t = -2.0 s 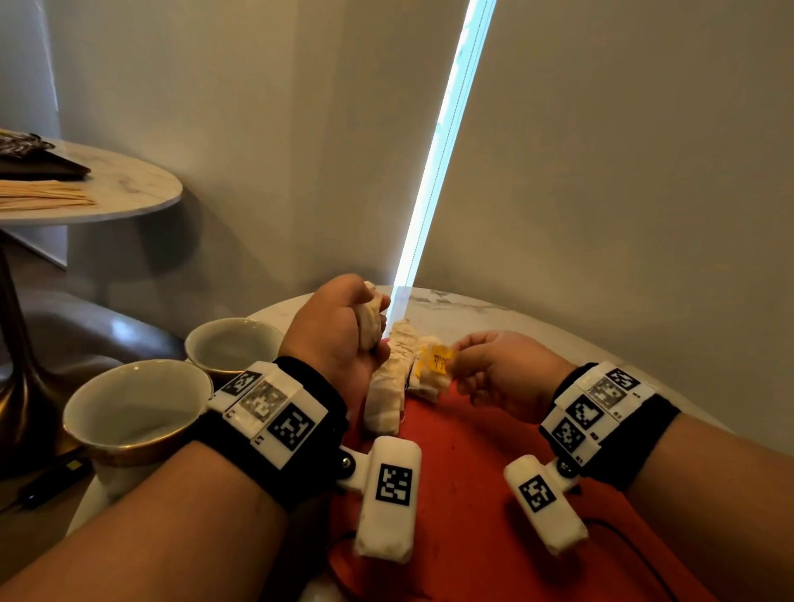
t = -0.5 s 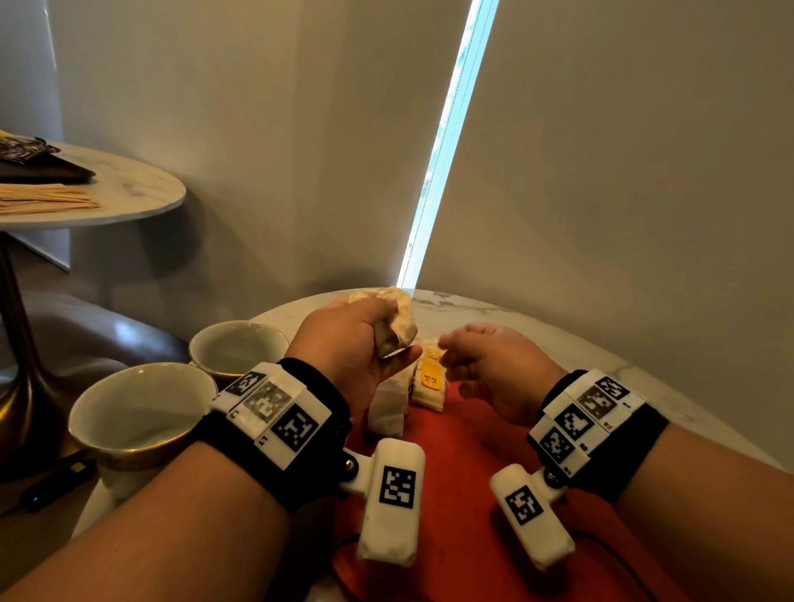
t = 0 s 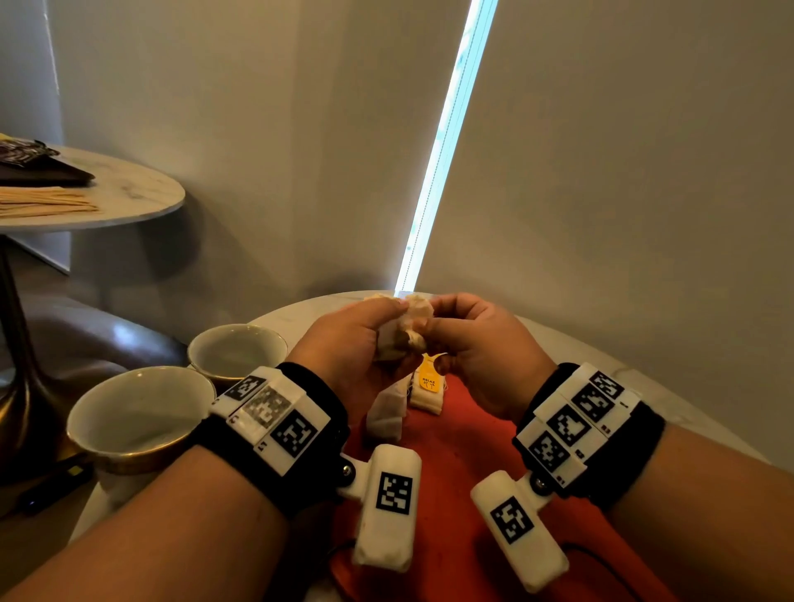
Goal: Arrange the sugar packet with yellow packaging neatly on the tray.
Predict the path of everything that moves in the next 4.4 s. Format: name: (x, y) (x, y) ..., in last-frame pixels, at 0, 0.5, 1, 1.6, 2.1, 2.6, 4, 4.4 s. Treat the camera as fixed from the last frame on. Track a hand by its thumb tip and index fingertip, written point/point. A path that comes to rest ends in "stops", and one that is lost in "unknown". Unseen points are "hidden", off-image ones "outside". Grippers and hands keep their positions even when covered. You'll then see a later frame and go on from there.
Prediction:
white paper sachet: (418, 318) (431, 324) (427, 408) (425, 396) (427, 396) (427, 396) hidden hidden
white paper sachet: hidden hidden hidden hidden hidden (414, 319) (424, 401) (419, 400)
left hand: (411, 304)/(421, 308) (393, 306)/(400, 300) (379, 315)/(387, 309) (388, 312)/(391, 305) (396, 307)/(397, 303) (405, 307)/(410, 307) (381, 308)/(390, 304) (383, 311)/(385, 300)
right hand: (415, 326)/(417, 318) (442, 319)/(439, 314) (438, 405)/(435, 396) (429, 393)/(437, 394) (427, 364)/(440, 386) (420, 324)/(421, 318) (434, 398)/(434, 388) (434, 386)/(428, 391)

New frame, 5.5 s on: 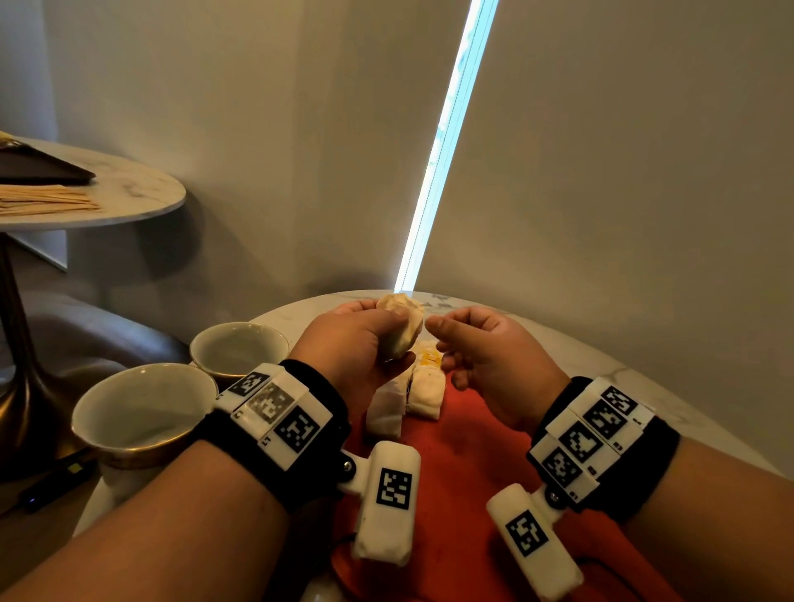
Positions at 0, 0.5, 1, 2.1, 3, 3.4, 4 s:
white paper sachet: (402, 323) (408, 318) (413, 325) (429, 391) (416, 396) (416, 392) (425, 391)
left hand: (402, 315)/(405, 307) (410, 307)/(407, 307) (398, 323)/(422, 311) (385, 295)/(386, 289) (385, 295)/(384, 289) (384, 293)/(384, 289) (397, 301)/(396, 297)
right hand: (424, 321)/(434, 330) (418, 320)/(425, 318) (428, 321)/(434, 319) (445, 391)/(442, 377) (423, 404)/(417, 406) (429, 399)/(419, 397) (434, 323)/(440, 325)

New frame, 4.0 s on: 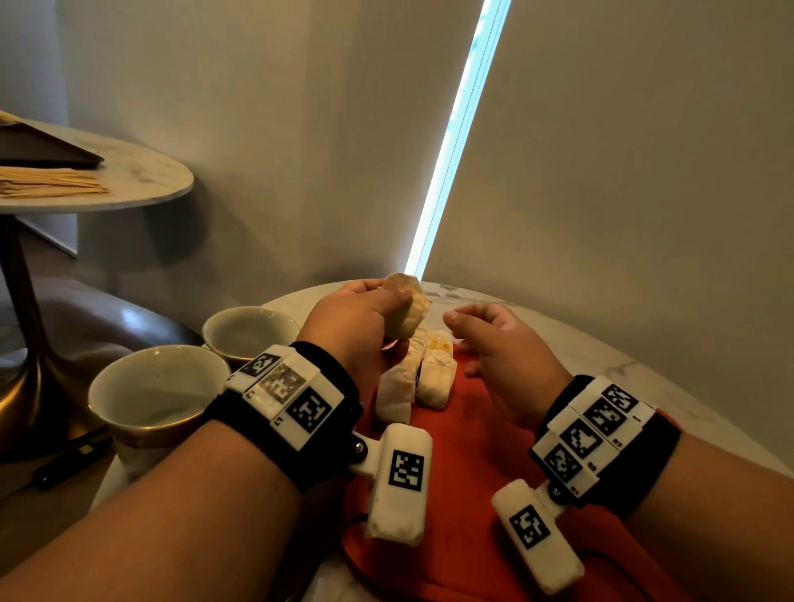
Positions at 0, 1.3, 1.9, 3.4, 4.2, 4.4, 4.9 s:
white paper sachet: (407, 307) (429, 309) hidden (432, 395) (434, 418) (440, 364) (437, 330)
white paper sachet: hidden hidden (400, 291) (399, 301) (387, 307) (394, 316) (391, 318)
left hand: (408, 289)/(407, 284) (402, 305)/(413, 294) (378, 280)/(387, 270) (383, 285)/(391, 274) (382, 296)/(396, 278) (421, 299)/(419, 299) (433, 306)/(436, 318)
right hand: (445, 311)/(451, 314) (449, 324)/(451, 311) (417, 464)/(395, 444) (440, 383)/(438, 383) (431, 429)/(433, 425) (450, 380)/(449, 375) (455, 336)/(447, 327)

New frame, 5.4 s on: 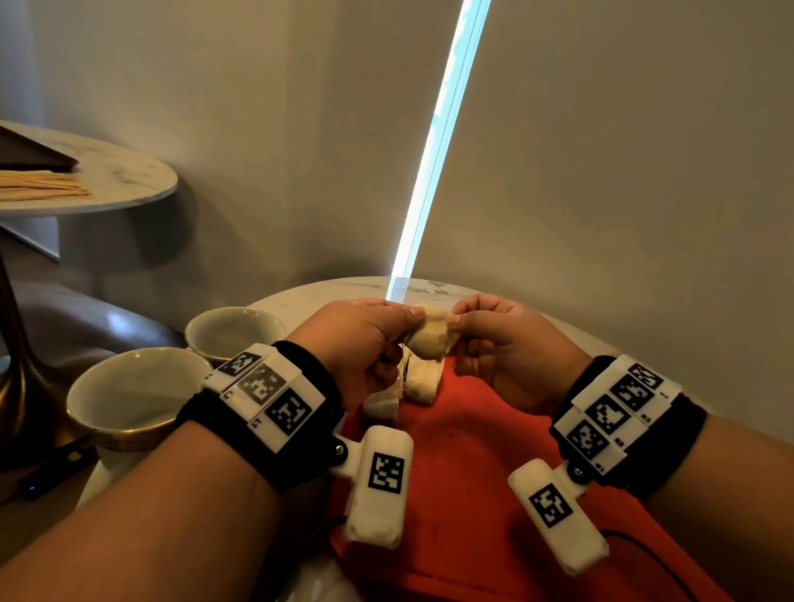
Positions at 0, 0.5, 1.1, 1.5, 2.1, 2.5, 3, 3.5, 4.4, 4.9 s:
white paper sachet: (431, 333) (430, 378) (424, 382) (416, 370) (422, 378) (422, 378) hidden hidden hidden hidden
white paper sachet: (374, 318) (372, 320) (397, 317) (402, 305) (411, 300) (430, 318) (418, 392) (415, 397) hidden hidden
left hand: (419, 315)/(425, 325) (364, 308)/(388, 290) (382, 302)/(386, 279) (382, 303)/(384, 283) (394, 304)/(396, 287) (394, 299)/(397, 298) (386, 293)/(391, 293) (396, 310)/(402, 323) (380, 306)/(385, 311) (370, 299)/(376, 305)
right hand: (446, 320)/(448, 317) (439, 380)/(435, 373) (430, 359)/(443, 359) (428, 385)/(416, 387) (417, 305)/(415, 306) (447, 317)/(444, 318) (426, 380)/(430, 384) (426, 383)/(422, 392) (416, 385)/(397, 387) (401, 387)/(375, 388)

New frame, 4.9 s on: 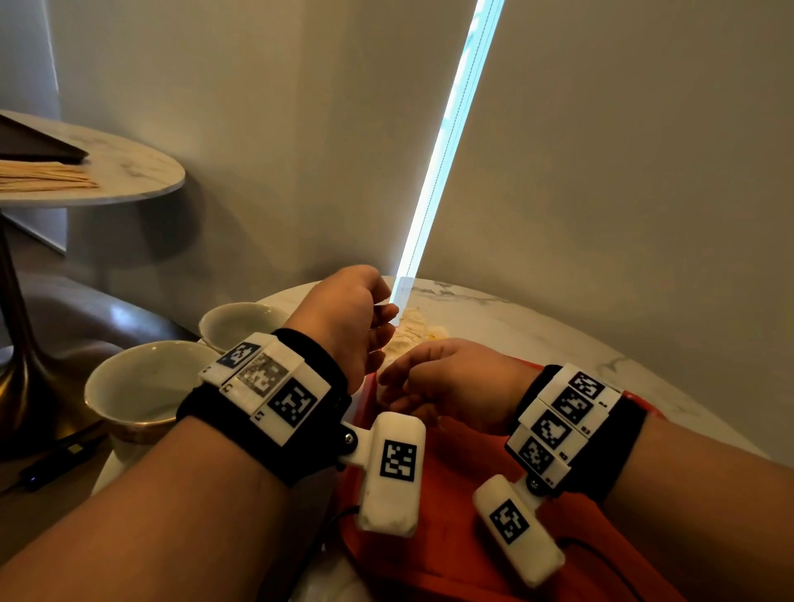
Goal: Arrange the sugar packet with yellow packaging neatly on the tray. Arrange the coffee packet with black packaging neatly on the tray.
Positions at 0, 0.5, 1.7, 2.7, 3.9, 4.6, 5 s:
left hand: (382, 298)/(387, 304) (396, 316)/(404, 325) (435, 346)/(437, 368) (400, 294)/(411, 305) (738, 348)/(782, 401) outside outside
right hand: (410, 386)/(384, 387) (438, 384)/(426, 391) (456, 312)/(444, 338) (646, 337)/(606, 373) outside outside outside

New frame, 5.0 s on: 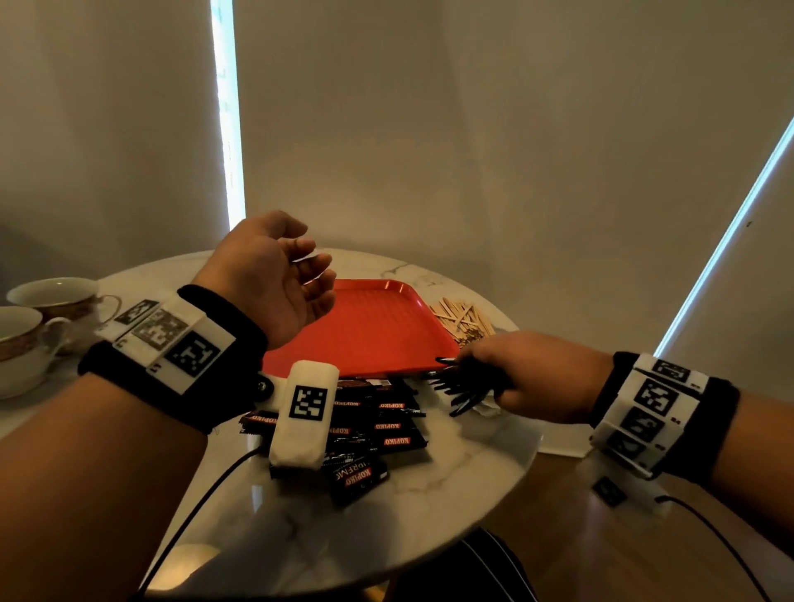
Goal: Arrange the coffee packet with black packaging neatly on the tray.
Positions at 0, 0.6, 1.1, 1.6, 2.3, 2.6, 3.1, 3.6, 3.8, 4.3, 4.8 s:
thick bunch of black coffee packets: (466, 380) (450, 241) (328, 280) (355, 300) (300, 284) (306, 283) (305, 284) (307, 284) (307, 289) (326, 302) (316, 286)
small stack of black coffee packets: hidden (399, 382) (399, 382) (399, 382) (390, 393) (391, 390) (393, 382) (389, 380) (394, 371) (419, 254) (339, 259)
left hand: (307, 232)/(313, 248) (387, 232)/(401, 302) (342, 253)/(355, 261) (381, 269)/(402, 277) (310, 243)/(323, 259) (317, 239)/(327, 257) (317, 240)/(327, 259) (319, 241)/(329, 259) (318, 251)/(330, 268) (339, 259)/(347, 273) (335, 238)/(361, 249)
right hand: (494, 388)/(453, 365) (461, 272)/(446, 224) (363, 329)/(338, 263) (342, 349)/(357, 228) (408, 418)/(380, 385) (405, 413)/(381, 389) (407, 395)/(379, 380) (398, 386)/(384, 380) (414, 369)/(401, 367) (441, 265)/(428, 254) (357, 304)/(338, 250)

